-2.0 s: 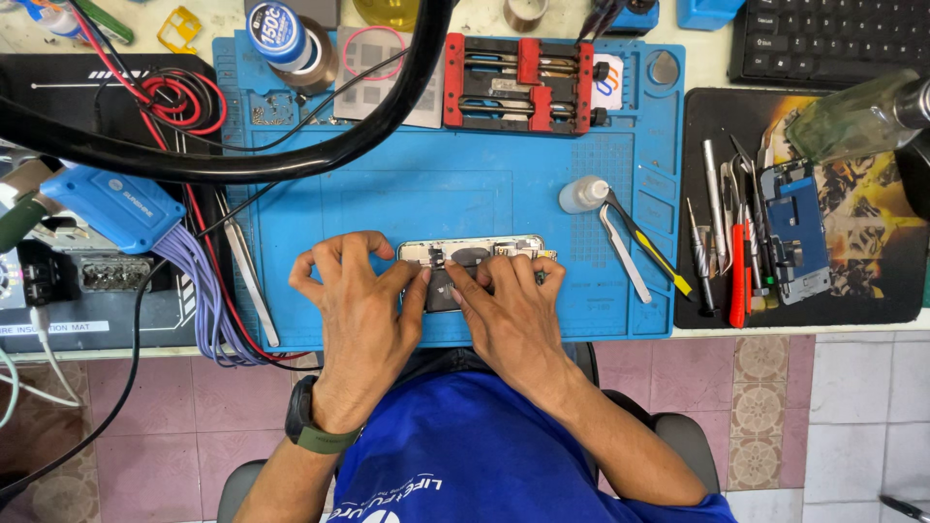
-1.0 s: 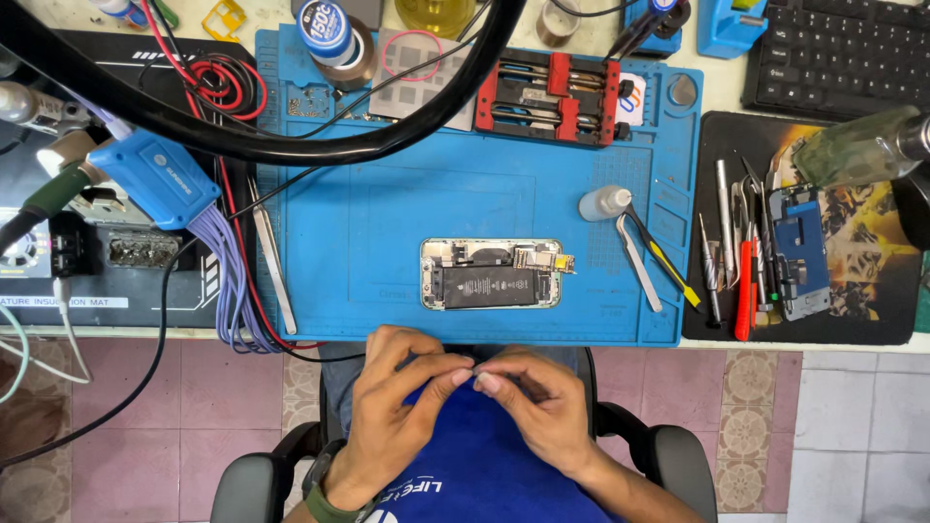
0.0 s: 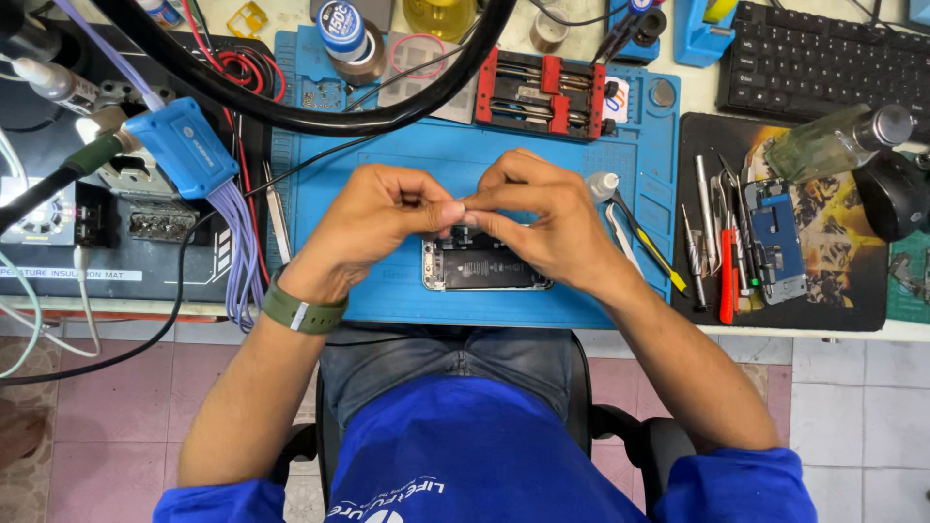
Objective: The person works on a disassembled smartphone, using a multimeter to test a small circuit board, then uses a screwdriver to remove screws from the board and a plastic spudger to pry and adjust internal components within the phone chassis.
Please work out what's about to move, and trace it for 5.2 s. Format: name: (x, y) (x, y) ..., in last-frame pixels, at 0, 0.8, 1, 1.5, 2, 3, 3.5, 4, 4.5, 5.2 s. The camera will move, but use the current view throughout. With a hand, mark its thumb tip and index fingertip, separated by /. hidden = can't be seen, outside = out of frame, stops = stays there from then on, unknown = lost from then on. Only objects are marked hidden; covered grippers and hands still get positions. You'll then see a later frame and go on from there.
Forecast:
small metal bracket: (459, 205) (420, 167) (434, 183) stops
phone logic board: (533, 255) (528, 241) (530, 247) (541, 229) (514, 233) (497, 248) (499, 247) (493, 248) (489, 249) (485, 250)
left hand: (458, 207)/(456, 210) (405, 175)/(418, 153) (414, 211)/(432, 170) (481, 290)/(473, 252) (474, 275)/(468, 250) (483, 246)/(458, 234) (461, 253)/(451, 241) stops
right hand: (473, 220)/(466, 199) (547, 272)/(541, 238) (550, 275)/(546, 244) (552, 259)/(558, 243) (527, 257)/(528, 239) (522, 277)/(507, 257) (534, 277)/(519, 257) (524, 277)/(512, 256) (514, 275)/(505, 257) (516, 275)/(501, 257)

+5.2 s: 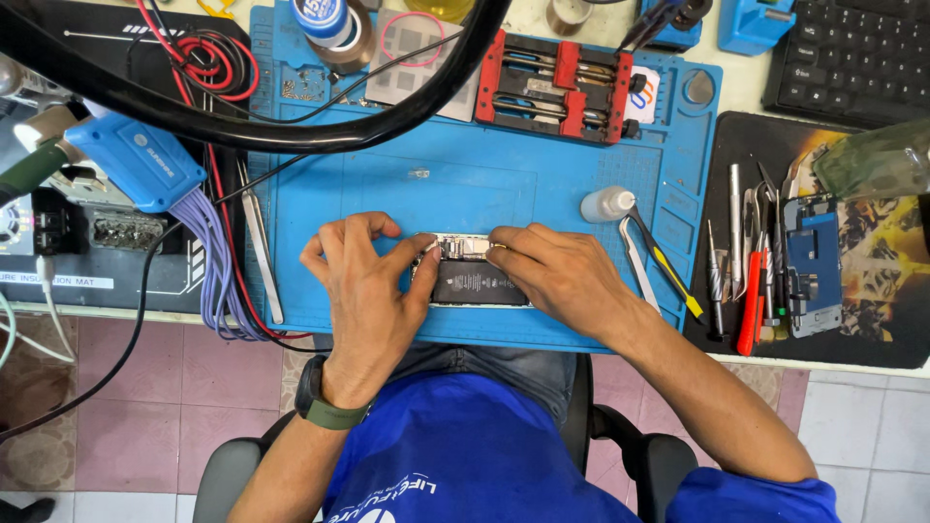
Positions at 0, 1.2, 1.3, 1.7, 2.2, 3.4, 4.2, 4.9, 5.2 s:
phone logic board: (472, 248) (493, 244) (495, 245) (500, 242) (504, 241) (500, 243) (493, 242) (498, 240) (503, 239)
left hand: (438, 257)/(430, 239) (455, 245)/(432, 232) (447, 247)/(432, 233) (455, 249)/(436, 228) (456, 254)/(442, 216) (447, 252)/(434, 211) (458, 251)/(441, 208) (463, 250)/(446, 209) (468, 250)/(453, 207)
right hand: (507, 275)/(490, 256) (517, 267)/(519, 253) (520, 268)/(523, 254) (522, 265)/(526, 248) (522, 263)/(527, 247) (519, 265)/(522, 253) (519, 271)/(516, 252) (526, 265)/(524, 248) (528, 263)/(524, 248)

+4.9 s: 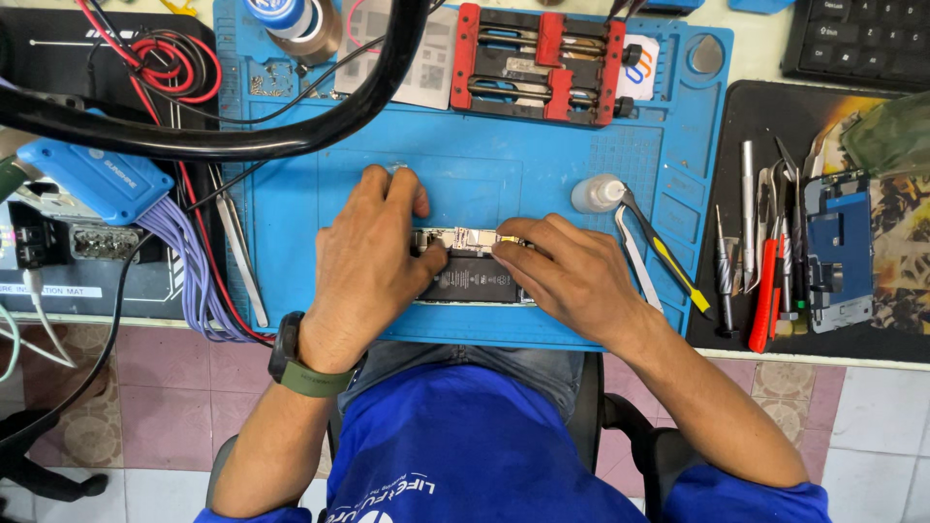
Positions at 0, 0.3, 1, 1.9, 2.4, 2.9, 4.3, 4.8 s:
phone logic board: (474, 240) (479, 238) (472, 240) (469, 242) (474, 242) (470, 243) (455, 239) (457, 229)
left hand: (438, 250)/(417, 208) (445, 249)/(424, 206) (439, 252)/(420, 200) (444, 253)/(425, 203) (450, 252)/(429, 193) (439, 251)/(418, 194) (417, 250)/(415, 220) (421, 234)/(413, 218)
right hand: (505, 265)/(499, 248) (508, 263)/(501, 248) (504, 273)/(492, 255) (487, 271)/(487, 258) (491, 274)/(488, 258) (487, 276)/(485, 260) (480, 270)/(475, 252) (487, 268)/(473, 243)

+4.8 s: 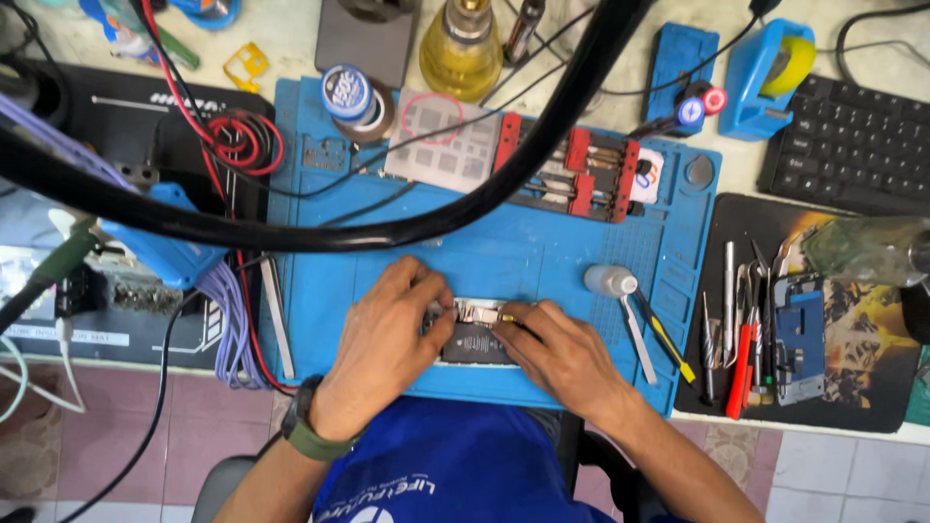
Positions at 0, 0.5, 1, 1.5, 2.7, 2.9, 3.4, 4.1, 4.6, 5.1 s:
right hand: (505, 346)/(496, 325) (500, 349)/(496, 330) (501, 345)/(495, 325) (508, 345)/(498, 326) (513, 350)/(500, 328) (514, 347)/(504, 328) (523, 352)/(505, 329) (522, 348)/(510, 327) (522, 350)/(507, 331) (510, 349)/(503, 329)

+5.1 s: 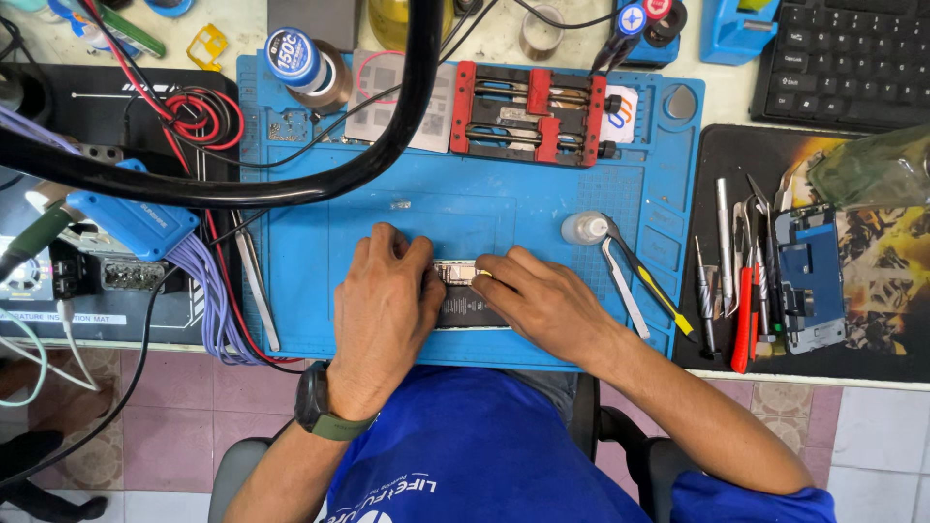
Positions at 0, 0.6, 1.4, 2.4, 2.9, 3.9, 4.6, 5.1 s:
phone logic board: (461, 272) (459, 270) (452, 272) (459, 274) (474, 277) (491, 275) (491, 277) (488, 282)
opened smartphone chassis: (461, 295) (461, 295) (461, 295) (461, 295) (470, 297) stops
curved silver tweezers: (623, 289) (623, 289) (623, 289) (623, 289) (623, 289) (623, 289) (547, 332) (505, 307)
left hand: (436, 277)/(425, 264) (438, 276)/(427, 263) (420, 267)/(416, 265) (426, 308)/(412, 271) (451, 297)/(451, 268) (469, 291)/(475, 265) (474, 292)/(475, 272) (468, 295)/(470, 271)
right hand: (490, 303)/(479, 283) (495, 308)/(474, 280) (492, 307)/(469, 280) (483, 313)/(456, 275) (535, 302)/(526, 286) (549, 298)/(559, 270) (553, 347)/(552, 326) (515, 317)/(505, 311)

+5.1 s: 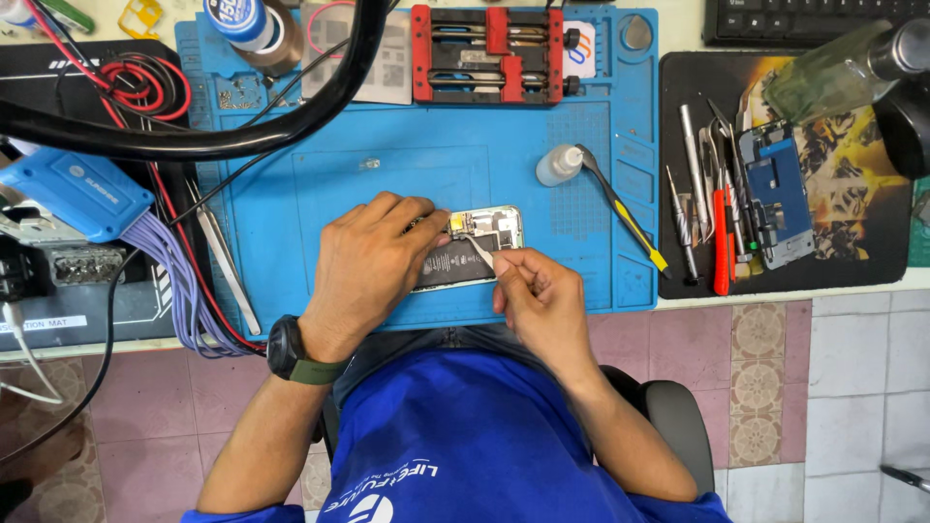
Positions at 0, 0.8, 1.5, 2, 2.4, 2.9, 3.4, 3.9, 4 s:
curved silver tweezers: (488, 260) (500, 249) (502, 238) (502, 238) (503, 241) (520, 245) (513, 227) (503, 218) (504, 219)
left hand: (447, 240)/(445, 216) (446, 236)/(446, 212) (447, 230)/(451, 206) (445, 228)/(454, 203) (438, 231)/(453, 206) (432, 232)/(449, 210) (432, 236)/(448, 212) stops
right hand: (499, 265)/(488, 263) (515, 259)/(510, 240) (516, 261)/(512, 231) (517, 257)/(515, 231) (516, 255)/(515, 232) (531, 254)/(532, 240) (525, 235)/(524, 224) (512, 219)/(511, 212) (513, 218)/(511, 214)

